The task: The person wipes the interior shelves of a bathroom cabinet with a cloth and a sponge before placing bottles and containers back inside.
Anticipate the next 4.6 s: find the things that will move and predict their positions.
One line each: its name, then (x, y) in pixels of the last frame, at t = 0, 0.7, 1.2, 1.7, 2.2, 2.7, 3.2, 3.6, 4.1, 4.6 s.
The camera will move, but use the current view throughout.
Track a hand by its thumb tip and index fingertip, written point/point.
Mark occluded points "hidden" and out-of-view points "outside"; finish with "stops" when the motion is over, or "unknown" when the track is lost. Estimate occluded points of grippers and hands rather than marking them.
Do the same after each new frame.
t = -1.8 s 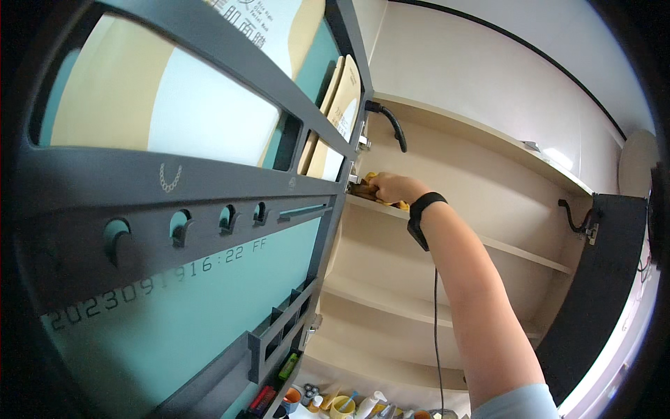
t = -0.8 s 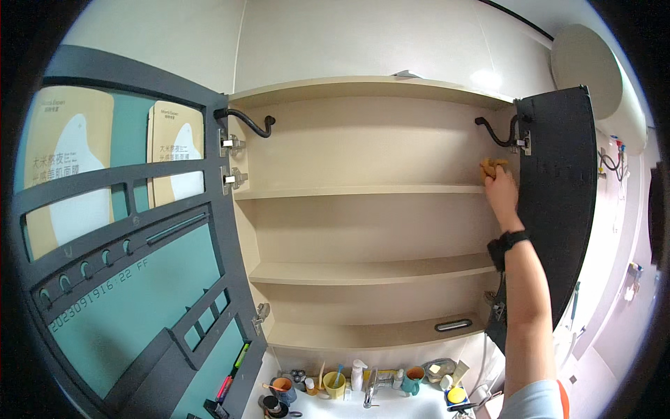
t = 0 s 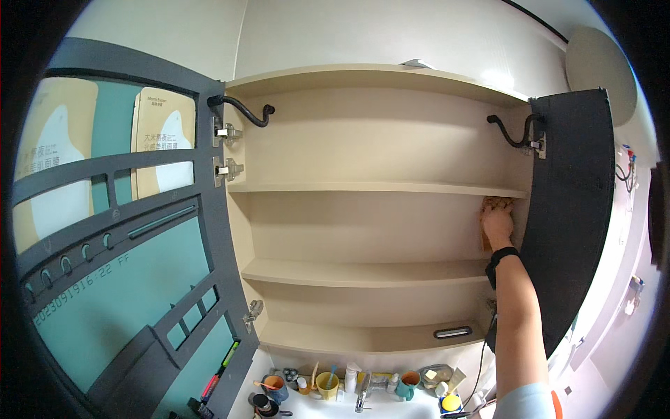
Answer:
yellow cleaning cloth: (494, 209) (350, 197) (279, 201) (303, 226) (442, 221) (492, 232) (331, 244) (262, 246) (255, 218) (250, 253)
right hand: (488, 204)/(498, 202) (355, 209)/(359, 189) (273, 215)/(269, 203) (299, 234)/(299, 220) (440, 229)/(447, 214) (485, 236)/(494, 226) (340, 245)/(340, 237) (270, 247)/(268, 243) (259, 209)/(258, 201) (247, 237)/(245, 244)

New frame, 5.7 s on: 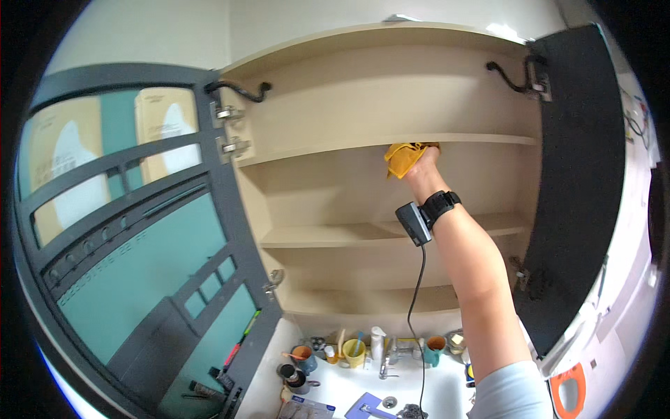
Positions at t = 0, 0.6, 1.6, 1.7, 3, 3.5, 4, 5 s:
yellow cleaning cloth: (404, 158) (510, 154) (517, 194) (517, 197) (281, 230) (320, 360) outside (331, 411)
white sponge block: hidden hidden outside outside outside outside outside (467, 401)
left hand: outside outside outside outside outside outside/(306, 410) outside (327, 413)/(322, 404)
right hand: (426, 128)/(411, 120) (529, 144)/(518, 135) (519, 202)/(523, 190) (519, 204)/(523, 195) (289, 237)/(291, 230) (337, 375)/(330, 360) outside (466, 407)/(476, 397)

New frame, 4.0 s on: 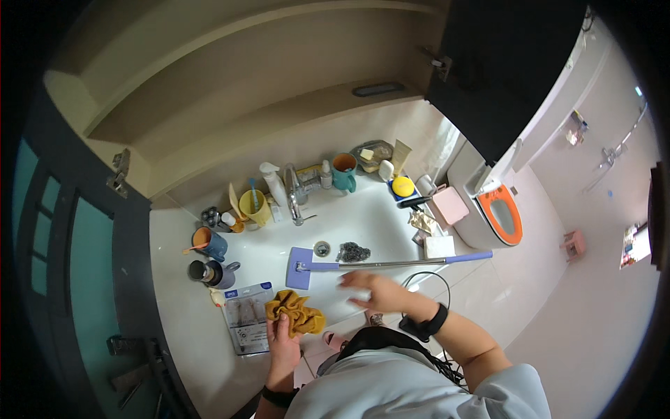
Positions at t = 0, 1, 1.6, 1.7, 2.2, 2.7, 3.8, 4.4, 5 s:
yellow cleaning cloth: (295, 313) (268, 296) (231, 293) (223, 289) (216, 280) (225, 281) (202, 320) hidden hidden
white sponge block: (440, 247) (413, 227) outside outside outside outside hidden hidden outside
left hand: (285, 316)/(280, 304) (265, 301)/(254, 291) (235, 300)/(223, 289) (227, 297)/(217, 288) (222, 295)/(210, 286) (233, 302)/(221, 295) (213, 328)/(208, 315) (228, 325)/(226, 316) (238, 317)/(226, 309)
right hand: (352, 299)/(341, 284) (415, 235)/(420, 221) (472, 22)/outside outside outside outside unknown

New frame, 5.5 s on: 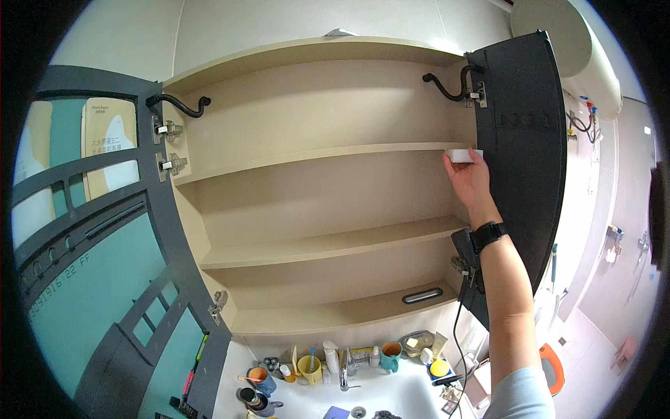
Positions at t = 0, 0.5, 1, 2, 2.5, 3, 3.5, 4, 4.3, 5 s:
white sponge block: (464, 156) (447, 155) (253, 171) (398, 154) (454, 163) (465, 163) (466, 159) (465, 159) (463, 183) (453, 159)
left hand: outside outside outside outside outside outside outside outside stops
right hand: (474, 144)/(461, 144) (455, 145)/(439, 145) (244, 164)/(239, 172) (403, 142)/(393, 146) (462, 155)/(457, 155) (469, 178)/(464, 163) (468, 169)/(468, 159) (471, 174)/(469, 165) (468, 195)/(465, 182) (444, 171)/(458, 155)

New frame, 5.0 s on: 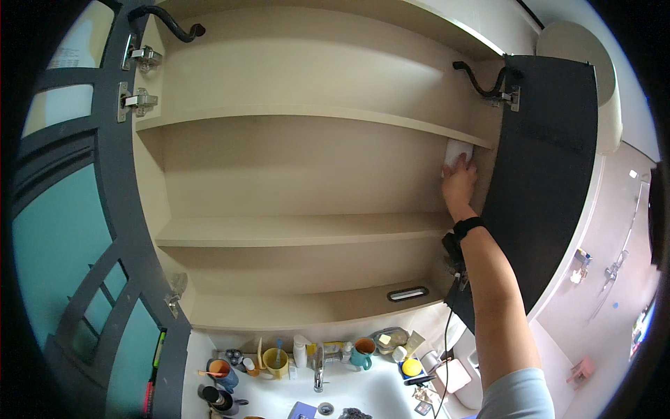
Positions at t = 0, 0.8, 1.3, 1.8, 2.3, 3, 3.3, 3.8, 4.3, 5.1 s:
white sponge block: (459, 154) (242, 143) (455, 178) (369, 175) (343, 192) (446, 191) (450, 184) (448, 193) (307, 191) (394, 192)
right hand: (447, 164)/(465, 151) (250, 174)/(251, 141) (446, 187)/(460, 170) (368, 188)/(366, 176) (352, 209)/(354, 191) (441, 197)/(456, 190) (446, 197)/(461, 169) (448, 201)/(457, 173) (308, 201)/(315, 163) (398, 201)/(404, 171)

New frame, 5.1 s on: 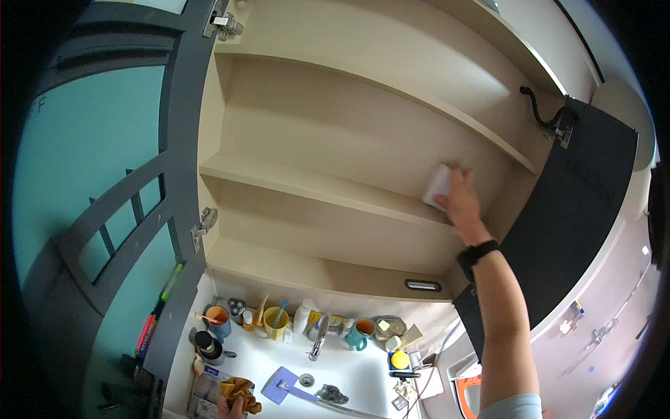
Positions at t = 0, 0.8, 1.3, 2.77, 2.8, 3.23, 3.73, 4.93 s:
yellow cleaning cloth: (240, 395) (251, 387) (213, 397) (193, 401) (193, 401) (198, 395) (212, 393) (199, 408)
white sponge block: (440, 186) (343, 157) (238, 132) (268, 113) (257, 112) (306, 116) (447, 146) (239, 131)
left hand: (241, 394)/(243, 386) (252, 388)/(256, 380) (216, 395)/(220, 386) (199, 409)/(200, 402) (199, 410)/(201, 403) (202, 407)/(204, 400) (213, 400)/(218, 392) outside/(197, 411)
right hand: (442, 196)/(454, 170) (346, 163)/(351, 134) (242, 140)/(255, 111) (275, 126)/(278, 100) (268, 125)/(271, 99) (312, 139)/(320, 107) (428, 156)/(453, 137) (240, 139)/(248, 118)

